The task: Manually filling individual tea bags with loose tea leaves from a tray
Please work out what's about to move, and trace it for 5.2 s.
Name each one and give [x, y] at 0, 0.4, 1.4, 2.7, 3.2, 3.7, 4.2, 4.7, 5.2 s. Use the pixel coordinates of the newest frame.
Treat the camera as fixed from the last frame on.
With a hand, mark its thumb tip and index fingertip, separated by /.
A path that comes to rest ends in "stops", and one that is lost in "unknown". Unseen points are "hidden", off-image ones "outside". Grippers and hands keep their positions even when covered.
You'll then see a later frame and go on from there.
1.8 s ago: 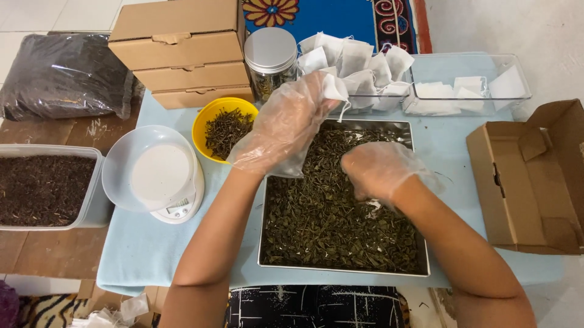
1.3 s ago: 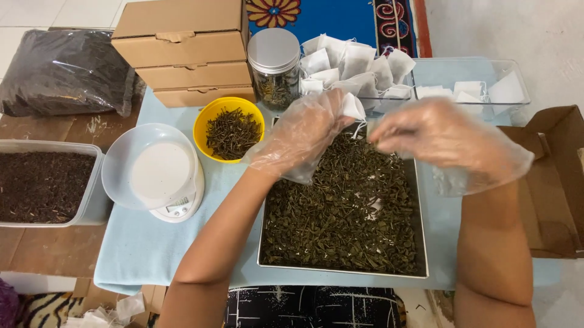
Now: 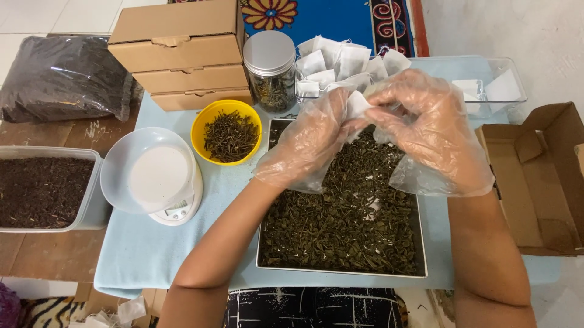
white drawstring tea bag: [357, 107] [354, 124] [334, 94] [365, 121] [364, 111] [361, 125] [351, 103] [344, 104] [352, 119]
left hand: [363, 120]/[354, 86] [348, 104]/[343, 127] [326, 113]/[329, 90] [351, 132]/[353, 128] [360, 133]/[365, 84] [356, 113]/[354, 125] [347, 120]/[357, 106] [335, 120]/[339, 105] [343, 133]/[343, 116]
right hand: [366, 114]/[365, 100] [360, 130]/[369, 133] [374, 179]/[363, 178] [372, 120]/[372, 115] [360, 123]/[362, 112] [366, 130]/[371, 135] [383, 126]/[378, 124] [375, 192]/[372, 188] [379, 148]/[373, 147]

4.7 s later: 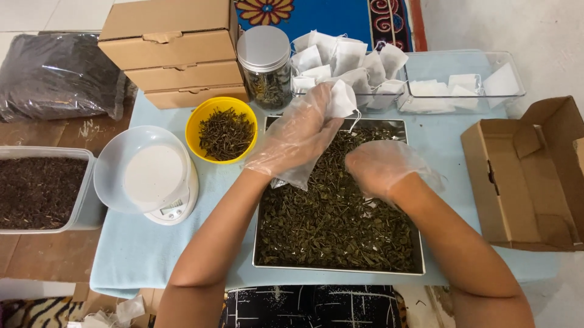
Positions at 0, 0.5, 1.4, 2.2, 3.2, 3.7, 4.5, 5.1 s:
white drawstring tea bag: [341, 99] [350, 114] [360, 127] [359, 113] [345, 102] [344, 105] [352, 117] [349, 111]
left hand: [332, 116]/[336, 100] [341, 129]/[340, 112] [347, 129]/[348, 122] [350, 128]/[354, 113] [346, 111]/[335, 95] [336, 119]/[337, 102] [342, 129]/[344, 104] [341, 126]/[342, 107]
right hand: [374, 188]/[371, 184] [377, 144]/[371, 143] [378, 123]/[375, 120] [377, 104]/[375, 98] [378, 188]/[378, 183] [372, 147]/[355, 156] [365, 120]/[372, 118] [375, 126]/[365, 97]

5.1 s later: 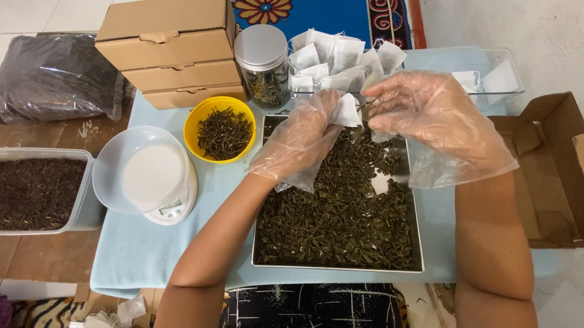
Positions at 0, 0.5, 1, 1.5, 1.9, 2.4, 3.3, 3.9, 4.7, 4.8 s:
white drawstring tea bag: [346, 110] [347, 113] [346, 112] [346, 111] [280, 65] [237, 50] [313, 89] [340, 125] [347, 131] [348, 134]
left hand: [338, 125]/[339, 106] [339, 128]/[340, 102] [338, 125]/[341, 100] [339, 125]/[344, 104] [281, 83]/[279, 78] [242, 71]/[240, 71] [303, 107]/[301, 89] [326, 138]/[326, 128] [315, 145]/[327, 122] [318, 146]/[325, 121]
right hand: [372, 125]/[361, 96] [367, 113]/[366, 102] [380, 106]/[376, 99] [373, 107]/[369, 102] [370, 121]/[360, 115] [258, 114]/[254, 109] [349, 168]/[341, 163] [373, 137]/[369, 131] [408, 170]/[384, 157] [376, 144]/[388, 161]

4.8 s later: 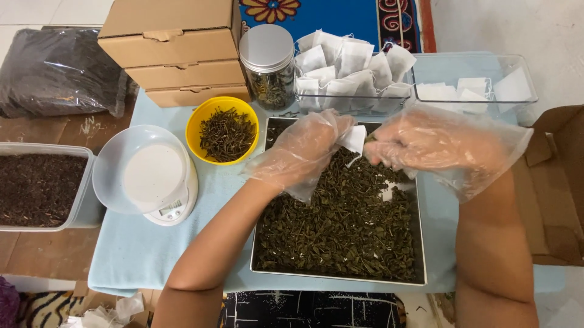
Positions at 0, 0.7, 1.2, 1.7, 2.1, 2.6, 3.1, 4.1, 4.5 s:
white drawstring tea bag: [353, 138] [348, 121] [345, 118] [350, 107] [351, 124] [360, 105] [330, 84] [342, 109] [339, 106]
left hand: [322, 150]/[330, 125] [334, 132]/[341, 123] [331, 126]/[337, 119] [357, 121]/[350, 106] [342, 104]/[343, 122] [361, 126]/[354, 97] [330, 109]/[333, 100] [334, 129]/[332, 102] [335, 128]/[329, 106]
right hand: [383, 153]/[394, 169] [363, 120]/[363, 112] [358, 120]/[355, 112] [366, 112]/[366, 106] [356, 132]/[360, 124] [363, 124]/[364, 116] [390, 139]/[379, 134] [381, 149]/[375, 146] [388, 132]/[381, 130]

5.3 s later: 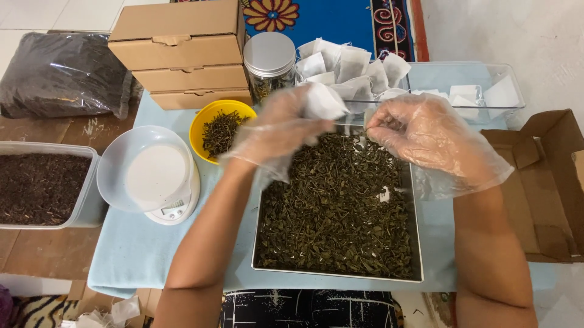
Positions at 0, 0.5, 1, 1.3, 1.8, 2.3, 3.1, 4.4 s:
white drawstring tea bag: [324, 102] [211, 80] [275, 87] [339, 117] [351, 127] [348, 118] [334, 101] [332, 101]
left hand: [330, 127]/[334, 109] [221, 103]/[207, 115] [259, 111]/[267, 106] [332, 131]/[331, 134] [332, 173]/[343, 141] [356, 140]/[350, 137] [333, 122]/[327, 120] [328, 119]/[326, 112]
right hand: [374, 133]/[370, 134] [374, 132]/[371, 140] [373, 119]/[368, 117] [372, 119]/[370, 117] [368, 121]/[364, 123] [362, 119]/[362, 111] [383, 145]/[374, 145] [342, 170]/[336, 173]

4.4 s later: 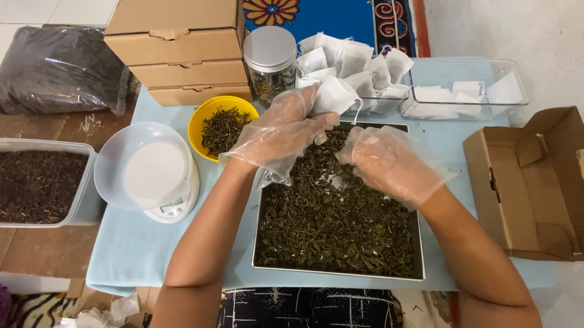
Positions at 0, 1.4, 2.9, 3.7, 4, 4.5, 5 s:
white drawstring tea bag: [335, 97] [336, 100] [353, 118] [369, 109] [368, 108] [362, 112] [364, 122]
left hand: [331, 115]/[329, 108] [327, 118]/[328, 112] [353, 137]/[349, 135] [361, 137]/[367, 137] [359, 128]/[362, 128] [359, 130]/[358, 132] [356, 117]/[357, 137]
right hand: [344, 167]/[338, 170] [348, 187]/[340, 194] [370, 134]/[370, 120] [384, 118]/[392, 103] [384, 115]/[398, 95] [384, 114]/[385, 102] [369, 134]/[369, 127]

